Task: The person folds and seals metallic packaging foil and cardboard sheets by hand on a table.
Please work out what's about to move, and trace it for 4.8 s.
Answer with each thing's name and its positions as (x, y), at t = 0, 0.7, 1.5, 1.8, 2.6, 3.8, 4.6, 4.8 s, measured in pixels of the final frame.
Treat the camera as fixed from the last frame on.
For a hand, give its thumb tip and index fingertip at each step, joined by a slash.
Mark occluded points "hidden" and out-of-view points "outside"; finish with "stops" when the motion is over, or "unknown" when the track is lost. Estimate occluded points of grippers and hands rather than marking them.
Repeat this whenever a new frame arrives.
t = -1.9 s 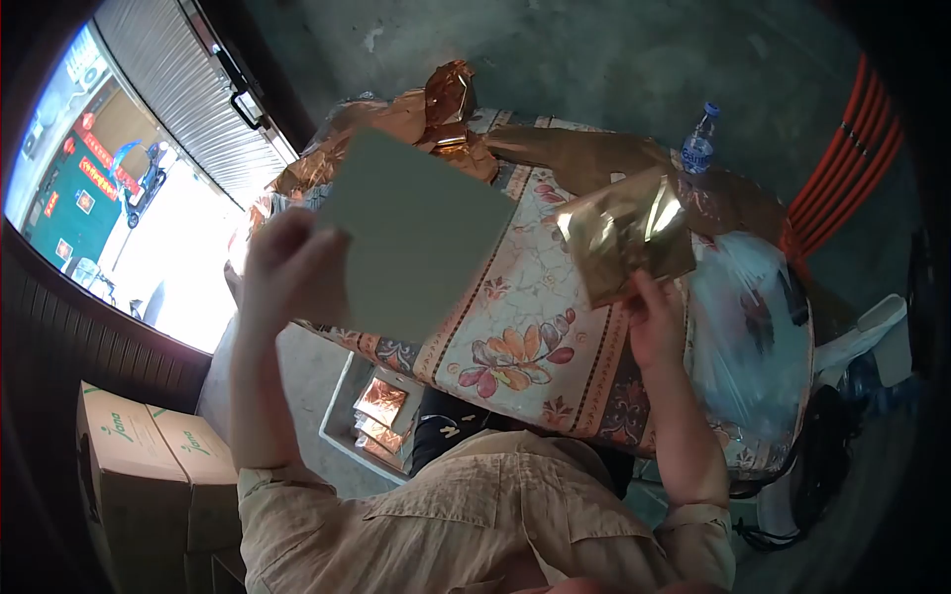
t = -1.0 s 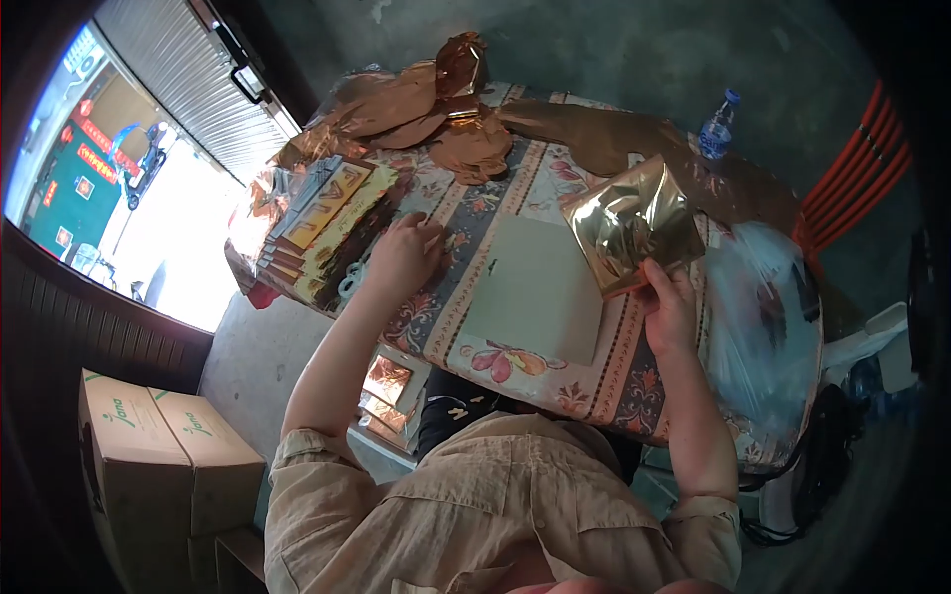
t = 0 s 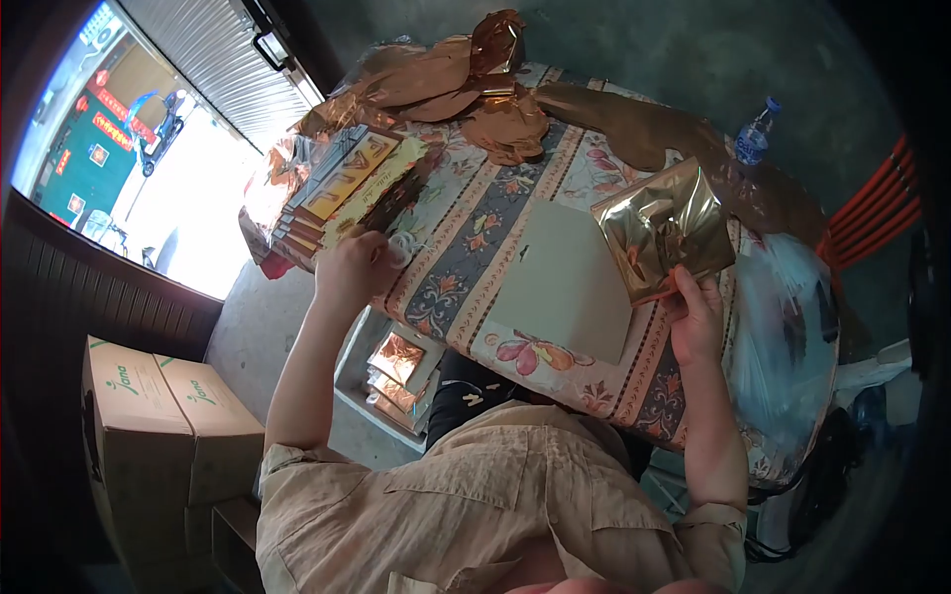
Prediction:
folded gold foil balloon: (663, 230) (674, 226) (626, 306) (624, 306) (619, 307) (618, 306) (659, 309) (659, 309)
small white ribbon coil: (400, 248) (577, 281) hidden hidden hidden hidden hidden hidden
left hand: (387, 256)/(380, 252) (568, 297)/(580, 281) (554, 346)/(566, 312) (557, 329)/(570, 298) (591, 327)/(611, 284) (566, 333)/(594, 296) (578, 279)/(590, 252) (595, 313)/(611, 263)
right hand: (682, 268)/(684, 263) (694, 266)/(692, 263) (656, 311)/(658, 314) (653, 313)/(655, 318) (646, 310)/(667, 268) (618, 323)/(645, 267) stops

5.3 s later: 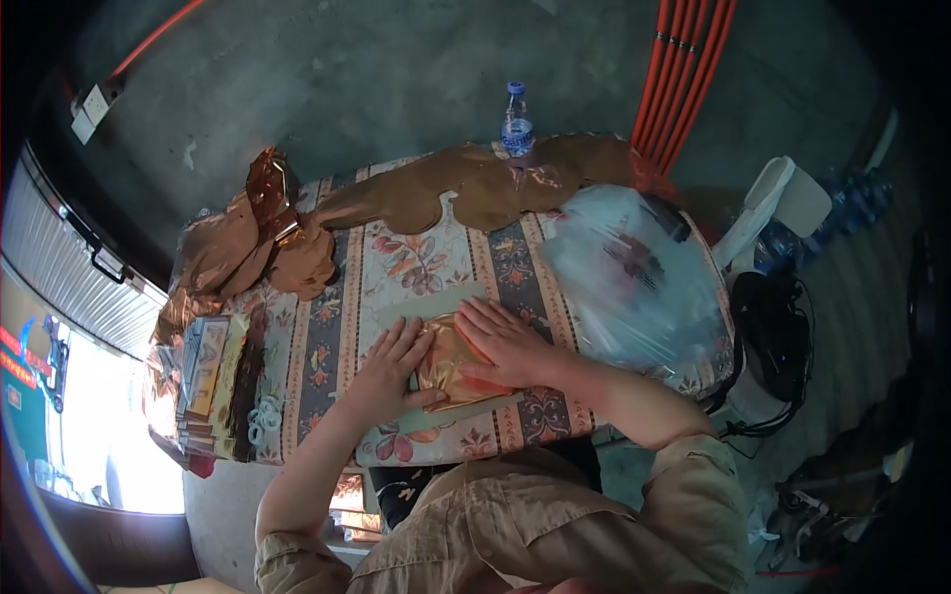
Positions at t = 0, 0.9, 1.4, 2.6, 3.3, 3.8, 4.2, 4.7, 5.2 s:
grey-green cardboard sheet: (444, 355) (444, 355) (444, 355) (444, 355) (444, 355) (444, 355) (444, 355) (481, 336) (476, 335)
folded gold foil balloon: (461, 358) (461, 358) (461, 358) (461, 358) (461, 358) (461, 358) (461, 358) (461, 358) (493, 336)
thin white straw: hidden hidden hidden (333, 287) (382, 323) (408, 341) (413, 322) (418, 320) (415, 305)
left hand: (440, 397)/(428, 329) (471, 371)/(461, 307) (602, 316)/(616, 295) (331, 304)/(332, 276) (399, 406)/(400, 369) (416, 348)/(415, 336) (424, 327)/(420, 318) (426, 329)/(418, 314) (430, 316)/(422, 308)
right hand: (462, 369)/(460, 312) (482, 348)/(490, 294) (485, 342)/(489, 297) unknown

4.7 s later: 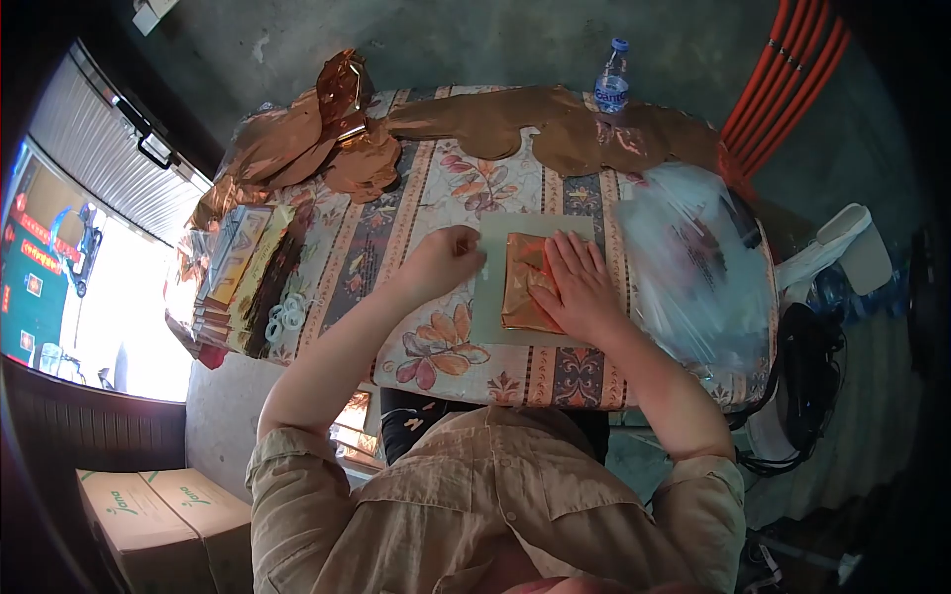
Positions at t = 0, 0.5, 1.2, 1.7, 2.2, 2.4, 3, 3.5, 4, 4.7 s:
grey-green cardboard sheet: (535, 279) (531, 277) (496, 276) stops
folded gold foil balloon: (545, 284) (545, 284) (508, 282) stops
left hand: (481, 258)/(475, 240) (489, 244)/(481, 235) (426, 274)/(421, 252) (427, 272)/(422, 253) (423, 263)/(425, 244) (429, 269)/(437, 257) (442, 294)/(445, 277) (460, 291)/(463, 274) (478, 275)/(482, 241) unknown
right hand: (536, 288)/(553, 238) (535, 288)/(549, 237) (496, 287)/(498, 240) (495, 287)/(499, 239) unknown

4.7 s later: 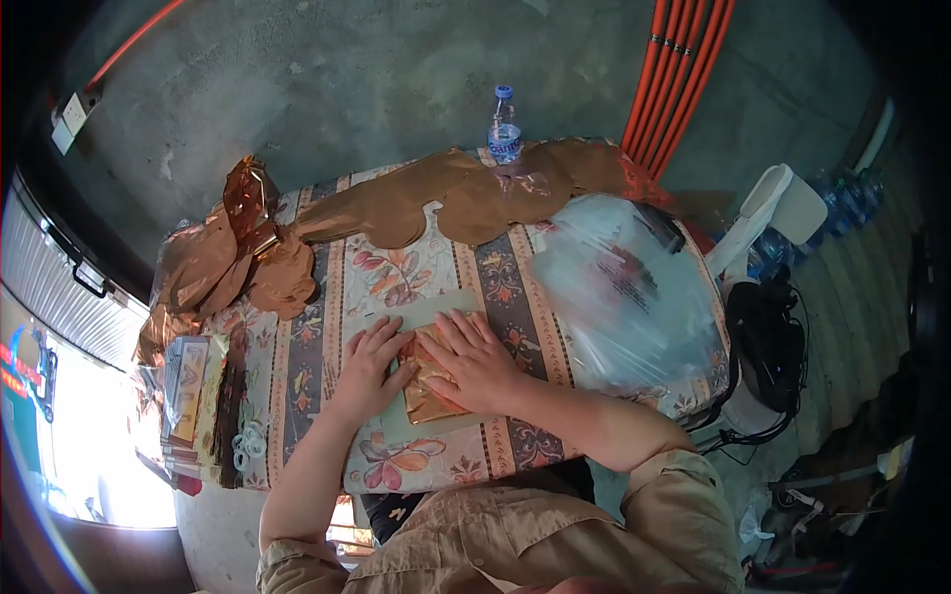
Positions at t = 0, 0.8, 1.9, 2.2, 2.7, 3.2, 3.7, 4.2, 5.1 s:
right hand: (430, 379)/(423, 331) (430, 380)/(424, 333) (485, 421)/(445, 331) (485, 424)/(445, 334) (484, 426)/(445, 335) (480, 420)/(444, 337) (464, 397)/(443, 336) unknown

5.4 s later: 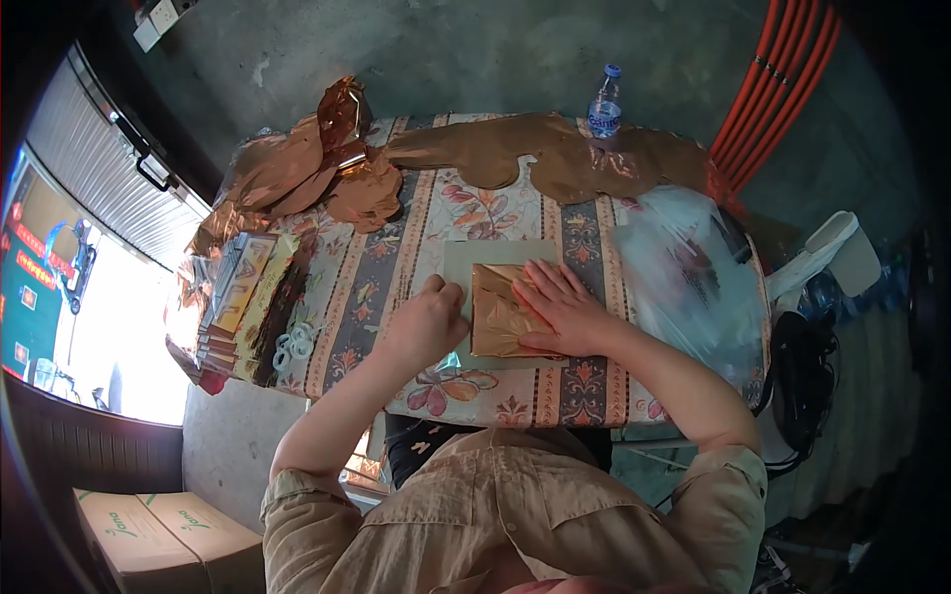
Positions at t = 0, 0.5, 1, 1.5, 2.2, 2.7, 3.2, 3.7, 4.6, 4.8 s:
left hand: (461, 324)/(453, 306) (462, 313)/(461, 289) (475, 316)/(472, 296) (486, 330)/(487, 299) (481, 331)/(490, 300) (482, 332)/(487, 300) (473, 318)/(473, 286) (472, 316)/(474, 287) (469, 322)/(457, 271) (467, 323)/(461, 273)

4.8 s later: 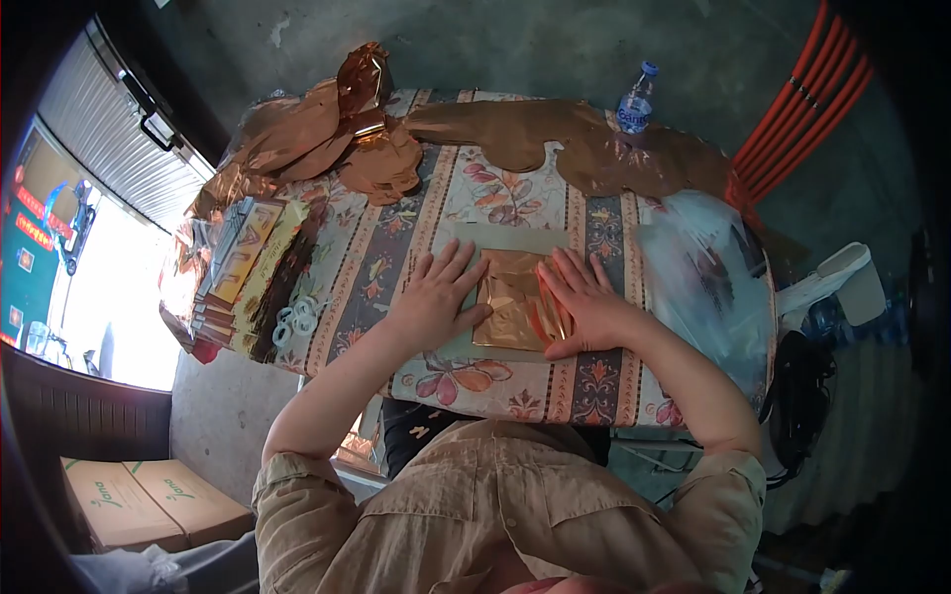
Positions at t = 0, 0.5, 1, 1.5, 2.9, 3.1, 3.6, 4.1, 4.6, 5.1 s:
grey-green cardboard sheet: (507, 291) (507, 291) (507, 291) (507, 291) (507, 291) (507, 291) (507, 291) (507, 291) (497, 291) (480, 291)
folded gold foil balloon: (520, 301) (520, 301) (520, 301) (520, 301) (520, 301) (520, 301) (520, 301) (520, 301) (509, 302) (495, 303)
left hand: (483, 310)/(480, 257) (483, 308)/(482, 258) (476, 311)/(480, 259) (467, 318)/(478, 298) (490, 317)/(482, 264) (490, 317)/(482, 264) (501, 320)/(498, 264) (504, 323)/(503, 267) (498, 323)/(495, 264) (497, 330)/(492, 265)

